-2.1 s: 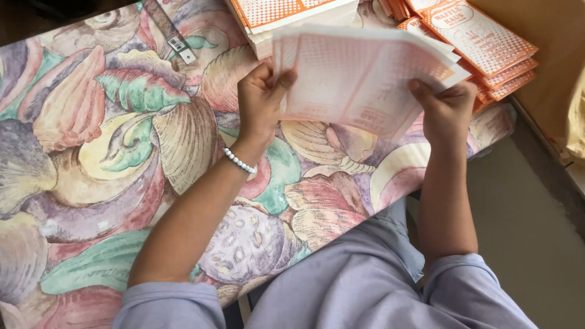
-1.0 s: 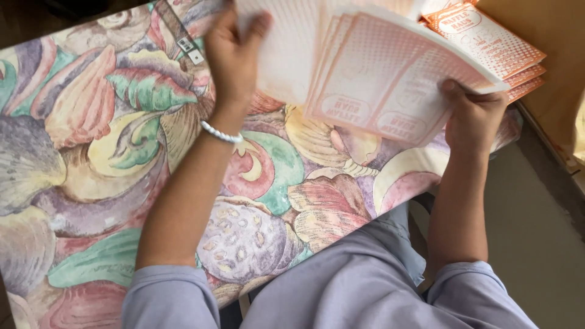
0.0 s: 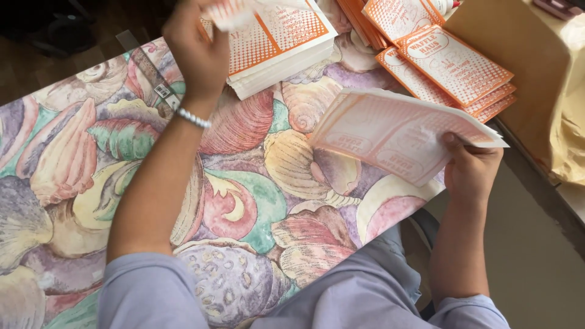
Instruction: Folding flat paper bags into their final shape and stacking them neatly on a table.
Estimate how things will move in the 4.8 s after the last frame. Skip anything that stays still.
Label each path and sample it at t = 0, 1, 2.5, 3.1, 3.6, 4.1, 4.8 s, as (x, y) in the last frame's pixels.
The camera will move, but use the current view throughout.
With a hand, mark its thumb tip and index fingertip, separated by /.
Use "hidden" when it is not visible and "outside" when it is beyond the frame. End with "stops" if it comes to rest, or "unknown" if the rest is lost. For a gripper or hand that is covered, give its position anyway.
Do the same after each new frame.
bunch of orange-and-white printed paper bag sheets: (395, 133) (379, 142) (342, 130) (343, 128) (338, 124) (340, 127) (331, 131)
single orange-and-white printed paper bag sheet: (263, 27) (259, 55) stops
left hand: (229, 21)/(232, 13) (304, 136)/(290, 141) (282, 129)/(287, 128) (281, 131)/(285, 132) (277, 132)/(286, 129) (281, 132)/(287, 128) (281, 131)/(286, 136)
right hand: (446, 134)/(455, 127) (429, 127)/(441, 138) (387, 136)/(413, 113) (384, 138)/(399, 127) (377, 145)/(390, 134) (371, 143)/(387, 130) (342, 104)/(356, 82)

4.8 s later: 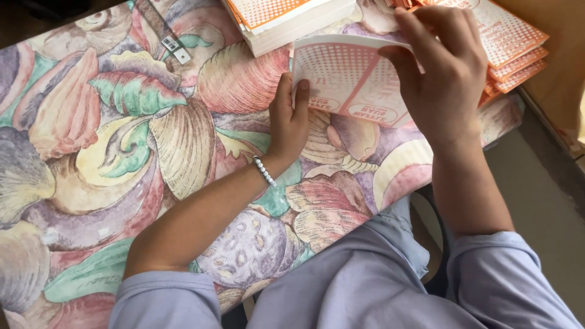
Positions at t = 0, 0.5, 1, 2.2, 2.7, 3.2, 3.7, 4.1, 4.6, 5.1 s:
bunch of orange-and-white printed paper bag sheets: (362, 80) (359, 83) (328, 139) (320, 94) (319, 90) (323, 87) (322, 89) (324, 90) (327, 89) (315, 85)
left hand: (304, 83)/(308, 91) (306, 90)/(310, 100) (269, 89)/(262, 75) (265, 97)/(268, 94) (265, 97)/(267, 93) (269, 99)/(271, 92) (260, 95)/(263, 95) (259, 99)/(267, 98) (263, 100)/(269, 99) (258, 101)/(265, 107)
right hand: (383, 41)/(401, 15) (377, 29)/(380, 32) (319, 88)/(317, 86) (354, 100)/(365, 89) (357, 98)/(368, 88) (355, 97)/(366, 85) (357, 102)/(368, 92) (353, 104)/(366, 92) (379, 93)/(436, 51) (319, 34)/(320, 23)

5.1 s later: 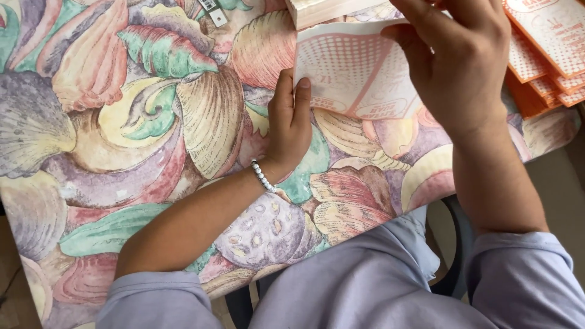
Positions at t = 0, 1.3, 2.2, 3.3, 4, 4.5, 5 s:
bunch of orange-and-white printed paper bag sheets: (373, 73) (348, 144) stops
left hand: (304, 82)/(309, 90) (299, 99)/(297, 88) (290, 107)/(297, 99) (283, 107)/(277, 129) (286, 106)/(282, 113) (300, 127)/(310, 100) (301, 129)/(317, 99)
right hand: (392, 13)/outside (336, 90)/(333, 90) (352, 94)/(341, 97) (344, 108)/(324, 102) (342, 108)/(316, 102) (338, 107)/(341, 106) (389, 96)/(375, 92)

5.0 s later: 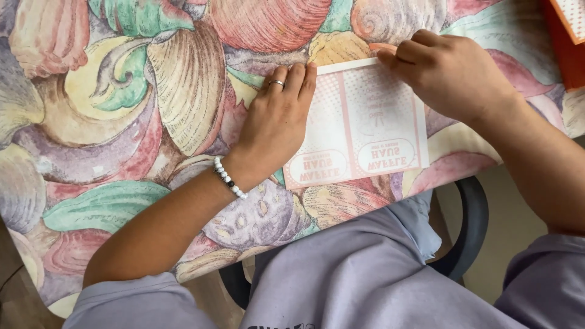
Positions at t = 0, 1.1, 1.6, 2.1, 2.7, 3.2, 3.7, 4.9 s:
bunch of orange-and-white printed paper bag sheets: (348, 123) (349, 123) (350, 122) (350, 120) (349, 123) (350, 120) (351, 122) (399, 87)
left hand: (292, 101)/(311, 64) (305, 94)/(338, 61) (310, 100)/(341, 61) (318, 97)/(344, 58) (306, 92)/(318, 65) (304, 93)/(315, 68) (351, 108)/(344, 39) (347, 87)/(357, 81)
right hand: (401, 61)/(384, 54) (392, 71)/(365, 60) (397, 62)/(388, 57) (397, 61)/(401, 61) (366, 77)/(362, 72) (342, 75)/(337, 72) (413, 57)/(398, 59) outside

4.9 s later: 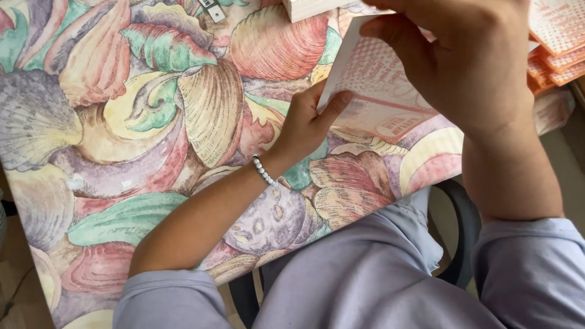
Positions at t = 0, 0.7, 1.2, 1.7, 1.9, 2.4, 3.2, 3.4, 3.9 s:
bunch of orange-and-white printed paper bag sheets: (388, 91) (359, 132) stops
left hand: (349, 96)/(354, 95) (312, 90)/(310, 78) (318, 103)/(313, 79) (319, 103)/(315, 73) (319, 103)/(313, 69) (316, 105)/(312, 77) (316, 107)/(315, 73) (317, 108)/(315, 73) (318, 99)/(325, 57)
right hand: (370, 11)/(382, 9) (322, 69)/(321, 66) (320, 71)/(320, 70) (320, 73)/(321, 73) (321, 75)/(320, 77) (329, 80)/(335, 82) (326, 80)/(339, 85) (324, 81)/(338, 86) (339, 81)/(335, 88)

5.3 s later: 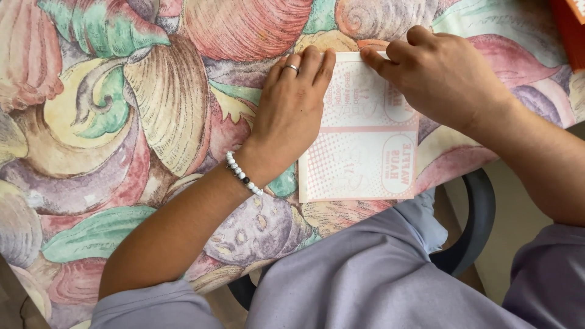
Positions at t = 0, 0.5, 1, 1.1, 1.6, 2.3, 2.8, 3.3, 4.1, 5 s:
bunch of orange-and-white printed paper bag sheets: (360, 129) (361, 129) (361, 129) (360, 129) (361, 128) (365, 130) (362, 128) (361, 127) (435, 92) (410, 83)
left hand: (313, 87)/(328, 49) (313, 88)/(338, 50) (315, 87)/(340, 49) (315, 88)/(341, 49) (318, 88)/(349, 50) (329, 85)/(336, 49) (304, 70)/(330, 50) (332, 88)/(332, 50) (357, 68)/(362, 46) (329, 15)/(342, 22)
right hand: (405, 62)/(370, 53) (396, 62)/(392, 59) (406, 58)/(426, 70) (412, 60)/(419, 66) (425, 61)/(386, 52) (434, 44)/(410, 36) (425, 71)/(416, 57) (425, 66)/(409, 69) (473, 75)/(500, 49) (479, 61)/(476, 70)

